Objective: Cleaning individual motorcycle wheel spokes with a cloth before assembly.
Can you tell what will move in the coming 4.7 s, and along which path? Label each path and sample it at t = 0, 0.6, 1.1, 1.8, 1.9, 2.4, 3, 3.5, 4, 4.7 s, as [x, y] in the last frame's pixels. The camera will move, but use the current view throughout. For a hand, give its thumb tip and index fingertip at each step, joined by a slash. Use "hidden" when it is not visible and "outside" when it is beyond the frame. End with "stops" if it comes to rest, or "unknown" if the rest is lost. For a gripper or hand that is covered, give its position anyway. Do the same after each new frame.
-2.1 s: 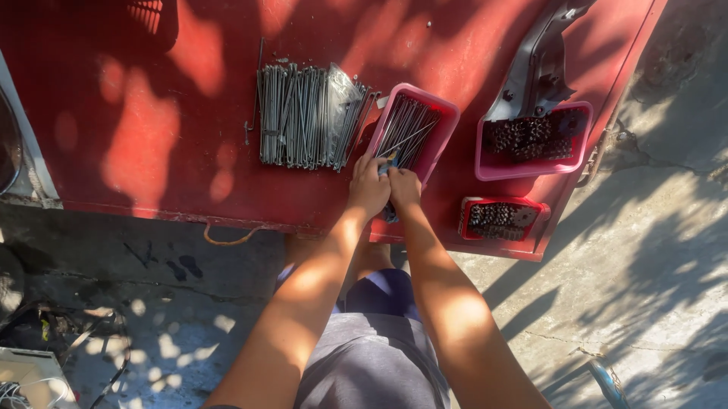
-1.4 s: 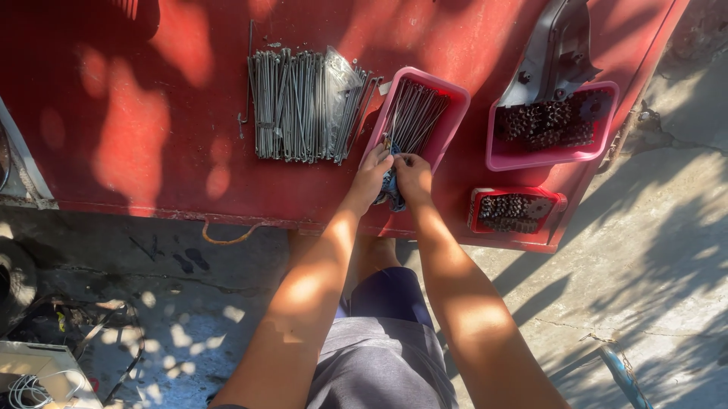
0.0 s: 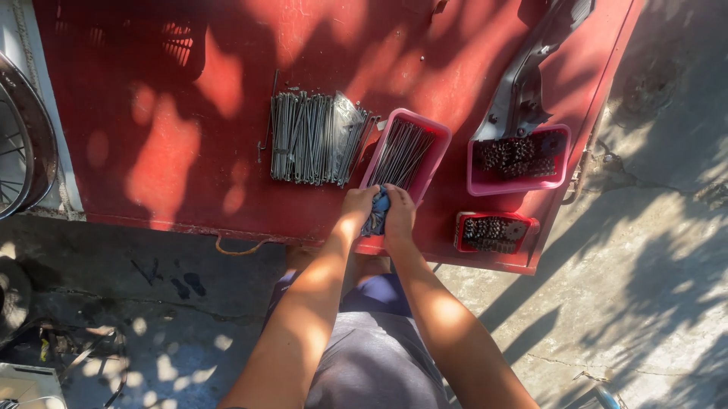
blue cloth rag: [378, 211] [325, 192] [313, 178] [290, 201] [288, 201] [338, 175] [344, 145] [352, 142] [457, 198] [349, 172]
metal wheel spoke: hidden hidden [315, 129] [326, 157] [324, 157] [352, 153] [356, 149] [373, 159] [344, 224] [332, 233]
left hand: [378, 187]/[378, 198] [301, 150]/[313, 143] [310, 140]/[317, 139] [288, 196]/[307, 180] [288, 190]/[305, 182] [321, 196]/[330, 201] [318, 231]/[333, 250] [310, 237]/[320, 237] [291, 235]/[314, 262] [328, 264]/[322, 275]
right hand: [387, 186]/[386, 184] [327, 164]/[331, 154] [313, 153]/[310, 149] [289, 184]/[292, 174] [273, 209]/[286, 196] [321, 197]/[325, 186] [340, 176]/[340, 171] [358, 156]/[354, 157] [500, 192]/[457, 219] [340, 193]/[320, 192]

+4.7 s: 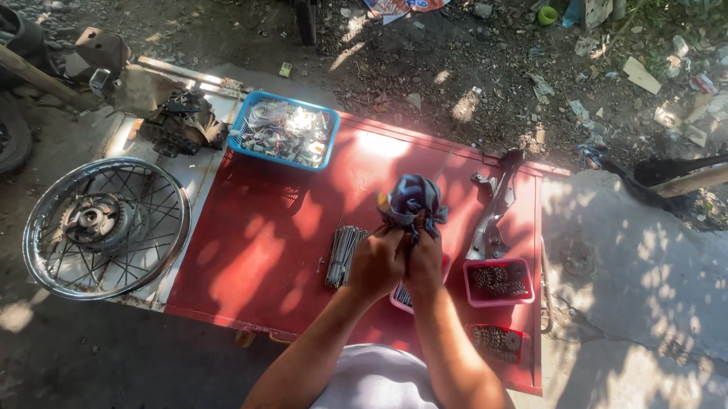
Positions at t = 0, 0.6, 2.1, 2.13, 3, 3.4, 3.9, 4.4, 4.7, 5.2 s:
blue cloth rag: [414, 206] [438, 193] [463, 215] [461, 217] [495, 247] [487, 248] [413, 249] [398, 240] [380, 227] [390, 240]
metal wheel spoke: [407, 231] [417, 248] [428, 244] [426, 246] [462, 261] [452, 258] [442, 242] [401, 237] [394, 227] [418, 227]
left hand: [407, 240]/[402, 251] [407, 253]/[408, 260] [397, 258]/[387, 286] [399, 258]/[391, 286] [447, 270]/[440, 294] [430, 261]/[424, 290] [404, 254]/[411, 279] [355, 243]/[358, 261] [363, 243]/[362, 269] [370, 239]/[363, 261]
right hand: [409, 217]/[402, 215] [447, 197]/[431, 208] [474, 215]/[470, 199] [477, 209]/[466, 198] [491, 247]/[503, 223] [476, 251]/[492, 227] [419, 252]/[420, 255] [415, 229]/[402, 235] [370, 252]/[382, 229] [380, 238]/[386, 236]

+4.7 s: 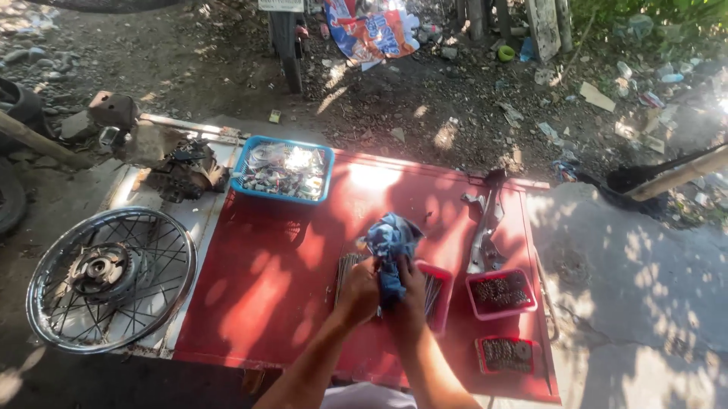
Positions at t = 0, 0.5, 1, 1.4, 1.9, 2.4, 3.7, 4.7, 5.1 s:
blue cloth rag: [391, 250] [404, 261] [406, 259] [402, 256] [403, 298] [406, 279] [417, 238] [435, 285] [415, 286]
metal wheel spoke: [407, 248] [430, 245] [440, 249] [408, 260] [391, 267] [383, 262] [393, 262] [399, 272] [373, 278]
left hand: [381, 265]/[383, 290] [387, 261]/[384, 282] [391, 250]/[384, 272] [399, 264]/[388, 296] [391, 251]/[370, 279] [372, 250]/[361, 271] [379, 261]/[387, 277] [392, 254]/[387, 282] [390, 265]/[387, 284]
right hand: [384, 275]/[394, 252] [394, 260]/[399, 258] [391, 261]/[400, 261] [405, 250]/[401, 256] [394, 278]/[388, 280] [412, 265]/[408, 273] [415, 253]/[422, 252] [425, 262]/[416, 264] [412, 277]/[424, 287]

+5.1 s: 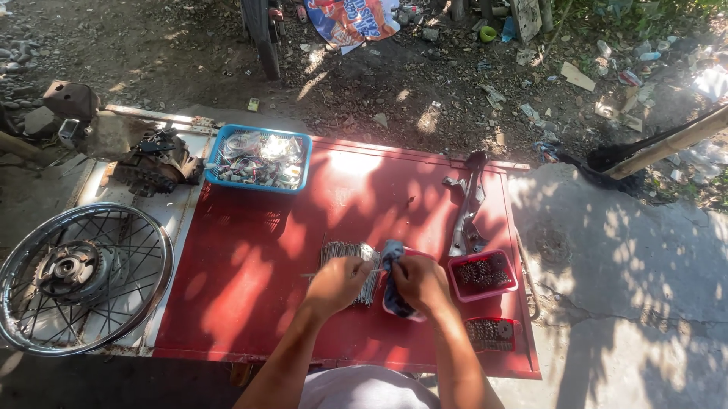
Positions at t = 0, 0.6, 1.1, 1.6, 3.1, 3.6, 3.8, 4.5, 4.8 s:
blue cloth rag: [394, 278] [403, 254] [395, 279] [396, 266] [398, 268] [447, 257] [463, 287] [416, 275] [405, 269]
metal wheel spoke: [350, 272] [385, 267] [378, 269] [380, 270] [359, 271] [440, 265] [434, 280] [405, 279] [393, 268]
left hand: [366, 259]/[363, 278] [394, 276]/[391, 265] [380, 269]/[378, 279] [372, 275]/[373, 271] [378, 258]/[375, 263] [437, 279]/[428, 278] [422, 261]/[414, 266] [406, 285]/[401, 286] [375, 281]/[373, 284]
right hand: [390, 270]/[402, 279] [419, 246]/[406, 250] [394, 268]/[395, 278] [403, 254]/[406, 269] [403, 260]/[411, 274] [468, 241]/[450, 236] [464, 256]/[459, 262] [430, 257]/[419, 257] [422, 249]/[411, 257]

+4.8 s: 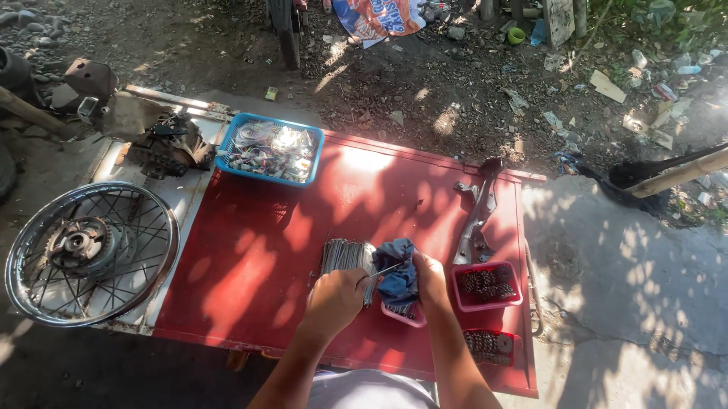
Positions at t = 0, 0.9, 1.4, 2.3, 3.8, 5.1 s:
blue cloth rag: [397, 273] [372, 251] [350, 252] [299, 302] [332, 303] [395, 333]
metal wheel spoke: [382, 272] [323, 246] [337, 307] [298, 253] [317, 236] [389, 302]
left hand: [363, 283]/[361, 286] [322, 241]/[331, 256] [341, 287]/[336, 307] [280, 215]/[289, 227] [323, 242]/[334, 245] [389, 306]/[393, 305]
right hand: [416, 254]/[404, 260] [395, 249]/[385, 241] [373, 254]/[362, 256] [312, 289]/[302, 291] [336, 286]/[335, 278] [394, 318]/[397, 318]

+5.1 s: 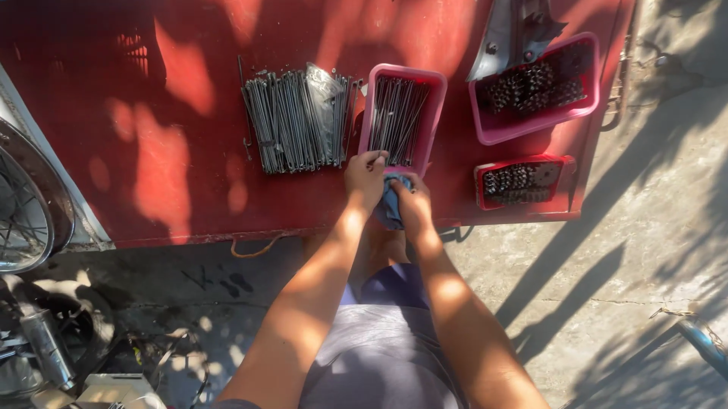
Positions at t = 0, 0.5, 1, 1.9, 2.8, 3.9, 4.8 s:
blue cloth rag: [392, 200] [378, 208] [348, 185] [326, 193] [333, 201] [341, 246] [224, 303]
metal wheel spoke: hidden hidden hidden [317, 132] [286, 144] [283, 309] [150, 275]
left hand: [380, 161]/[386, 155] [369, 156]/[375, 153] [328, 170]/[341, 168] [318, 160]/[323, 152] [304, 149]/[316, 152] [302, 300]/[287, 329] [174, 274]/[195, 295]
right hand: [389, 180]/[393, 175] [378, 183]/[379, 181] [354, 176]/[350, 158] [320, 160]/[325, 151] [345, 174]/[354, 158] [315, 212]/[311, 181] [208, 260]/[215, 274]

